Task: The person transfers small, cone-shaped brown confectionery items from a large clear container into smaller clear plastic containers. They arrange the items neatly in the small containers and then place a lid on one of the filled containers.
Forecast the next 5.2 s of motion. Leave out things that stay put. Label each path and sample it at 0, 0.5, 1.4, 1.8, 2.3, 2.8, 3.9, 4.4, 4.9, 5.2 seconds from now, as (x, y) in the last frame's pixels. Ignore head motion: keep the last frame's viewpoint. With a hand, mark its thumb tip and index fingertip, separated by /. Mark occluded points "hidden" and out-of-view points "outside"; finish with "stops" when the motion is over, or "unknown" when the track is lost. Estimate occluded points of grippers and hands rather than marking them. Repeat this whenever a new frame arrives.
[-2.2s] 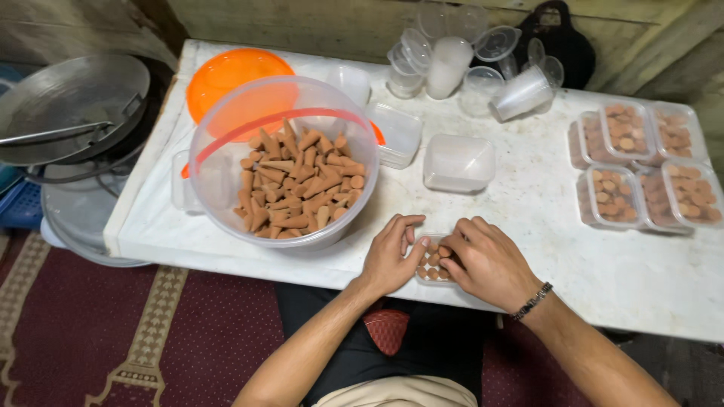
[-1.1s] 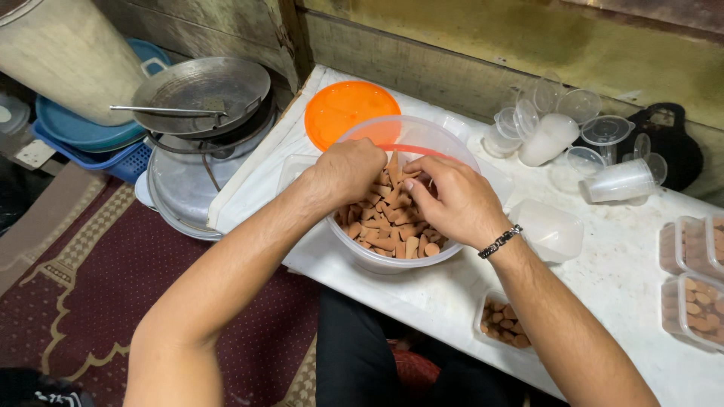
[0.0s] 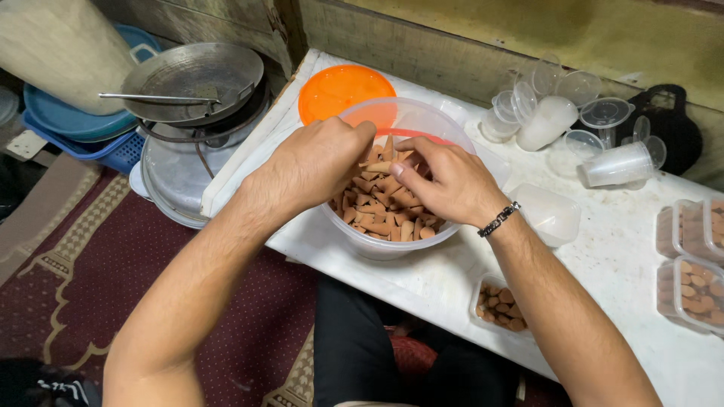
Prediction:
light tan cone sweet: hidden (429, 179) (528, 310) (516, 311) (511, 308) (515, 307) (512, 306) (522, 305) stops
left hand: (348, 165)/(355, 151) (403, 184)/(400, 178) (498, 291)/(502, 266) (498, 289)/(500, 266) (501, 289)/(502, 267) (508, 291)/(509, 265) (503, 290)/(505, 260) (528, 303)/(539, 271) (386, 137)/(394, 125) (375, 151)/(375, 146)
right hand: (399, 169)/(397, 149) (449, 179)/(438, 167) (535, 317)/(536, 316) (519, 319)/(522, 318) (513, 316)/(515, 316) (518, 320)/(522, 314) (516, 317)/(518, 313) (545, 269)/(545, 261) (420, 137)/(413, 133) (424, 156)/(415, 143)

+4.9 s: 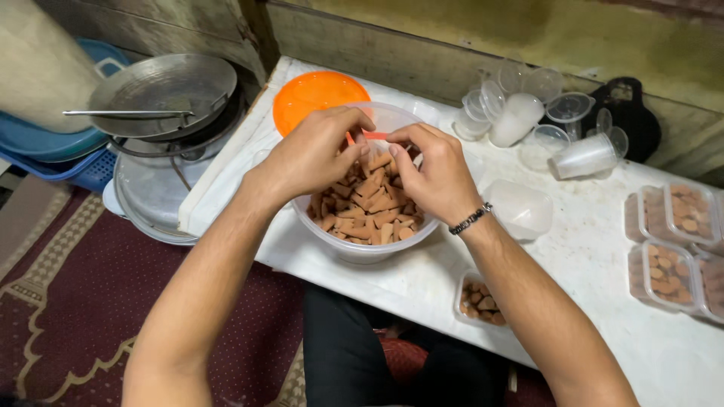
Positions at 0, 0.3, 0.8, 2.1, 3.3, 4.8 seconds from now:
brown cone sweet: hidden hidden hidden (381, 162) (516, 306) (498, 314)
left hand: (361, 145)/(368, 133) (353, 159)/(353, 153) (357, 170)/(359, 160) (372, 169)/(361, 167) (479, 286)/(478, 252) (487, 302)/(481, 254)
right hand: (394, 145)/(387, 141) (399, 163)/(390, 149) (398, 167)/(388, 152) (392, 177)/(388, 149) (528, 318)/(517, 307) (492, 332)/(496, 324)

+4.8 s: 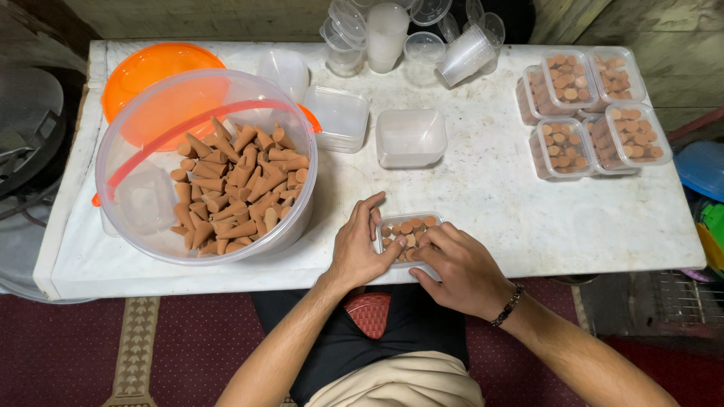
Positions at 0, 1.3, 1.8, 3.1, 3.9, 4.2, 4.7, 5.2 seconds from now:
brown cone sweet: hidden hidden hidden hidden (407, 231) (395, 238) stops
left hand: (403, 242)/(384, 197) (135, 151)/(133, 123) (238, 145)/(225, 136) (226, 185)/(207, 187) (372, 222)/(376, 213) (369, 224)/(366, 205) stops
right hand: (415, 269)/(417, 260) (215, 129)/(213, 135) (240, 116)/(216, 109) (263, 161)/(253, 140) (423, 234)/(412, 221) (401, 243)/(400, 241) (395, 243)/(399, 242) (392, 242)/(402, 242)

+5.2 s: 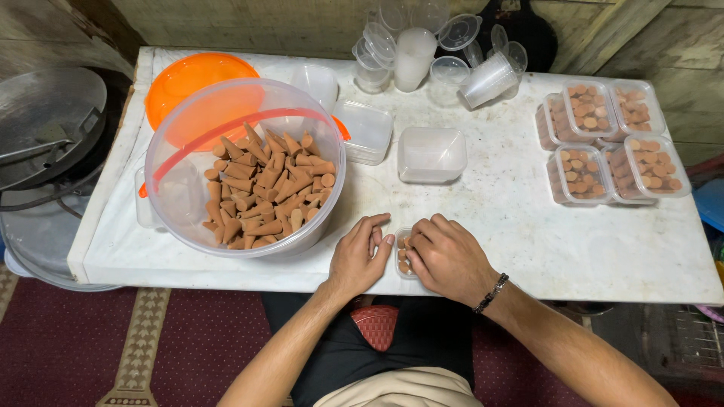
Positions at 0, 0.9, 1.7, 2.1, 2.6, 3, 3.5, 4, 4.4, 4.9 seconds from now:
brown cone sweet: hidden hidden hidden hidden hidden hidden (240, 164) (302, 108) (423, 218) (413, 254)
left hand: (389, 236)/(389, 218) (306, 242)/(296, 201) (241, 180)/(243, 163) (240, 180)/(246, 144) (241, 187)/(242, 159) (243, 196)/(247, 157) (240, 172)/(224, 178) (269, 162)/(272, 130) (380, 232)/(383, 215) (387, 236)/(388, 222)
right hand: (409, 252)/(418, 252) (321, 163)/(307, 166) (269, 146)/(249, 140) (268, 150)/(250, 141) (271, 156)/(255, 145) (272, 157)/(256, 144) (268, 175)/(255, 159) (314, 114)/(324, 95) (431, 223)/(428, 204) (415, 262)/(421, 264)

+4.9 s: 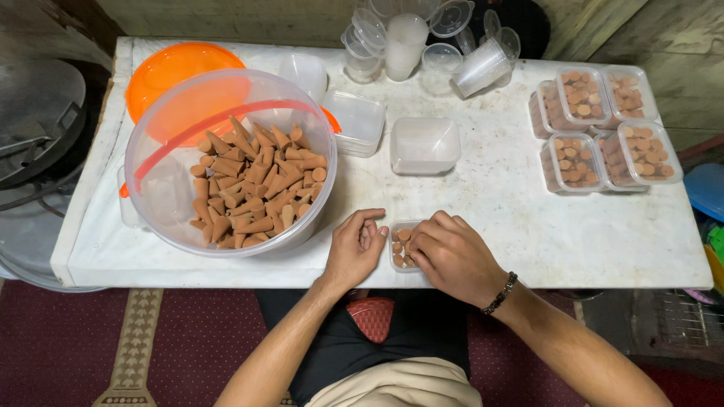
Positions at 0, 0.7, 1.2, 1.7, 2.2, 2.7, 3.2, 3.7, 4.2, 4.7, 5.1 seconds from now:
brown cone sweet: hidden hidden hidden hidden hidden hidden hidden hidden hidden (232, 196) (239, 178)
left hand: (383, 228)/(384, 214) (384, 229)/(385, 214) (385, 244)/(387, 223) (216, 175)/(213, 149) (214, 173)/(218, 158) (230, 190)/(224, 190) (235, 205)/(230, 198) (227, 210)/(227, 205) (220, 214)/(220, 207) (207, 200)/(199, 203) (206, 194)/(208, 193)
right hand: (412, 254)/(418, 256) (408, 253)/(417, 256) (411, 233)/(409, 231) (262, 155)/(248, 146) (259, 141)/(236, 124) (267, 141)/(239, 129) (269, 141)/(240, 130) (266, 150)/(242, 130) (265, 158)/(243, 134) (257, 196)/(241, 181) (258, 183)/(246, 163)

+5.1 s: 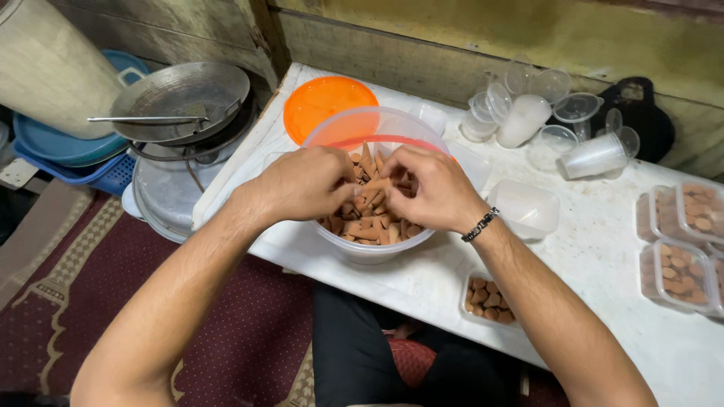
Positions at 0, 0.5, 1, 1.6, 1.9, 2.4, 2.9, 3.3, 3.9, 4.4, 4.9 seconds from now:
brown cone sweet: (377, 185) (541, 230) (491, 304) (488, 307) (481, 305) (480, 305) (479, 303) (481, 304) hidden hidden hidden
left hand: (351, 190)/(348, 190) (484, 286)/(485, 280) (468, 277)/(472, 259) (470, 277)/(473, 259) (470, 278)/(472, 259) (470, 278)/(472, 260) (469, 278)/(472, 260) (471, 292)/(477, 292) (462, 301)/(468, 298) (463, 296)/(470, 292) (463, 296)/(467, 291)
right hand: (389, 194)/(385, 176) (554, 235)/(548, 219) (487, 309)/(490, 304) (485, 313)/(489, 304) (476, 312)/(480, 305) (482, 316)/(483, 310) (484, 313)/(482, 316) (492, 316)/(491, 320) (494, 320)/(495, 328) stops

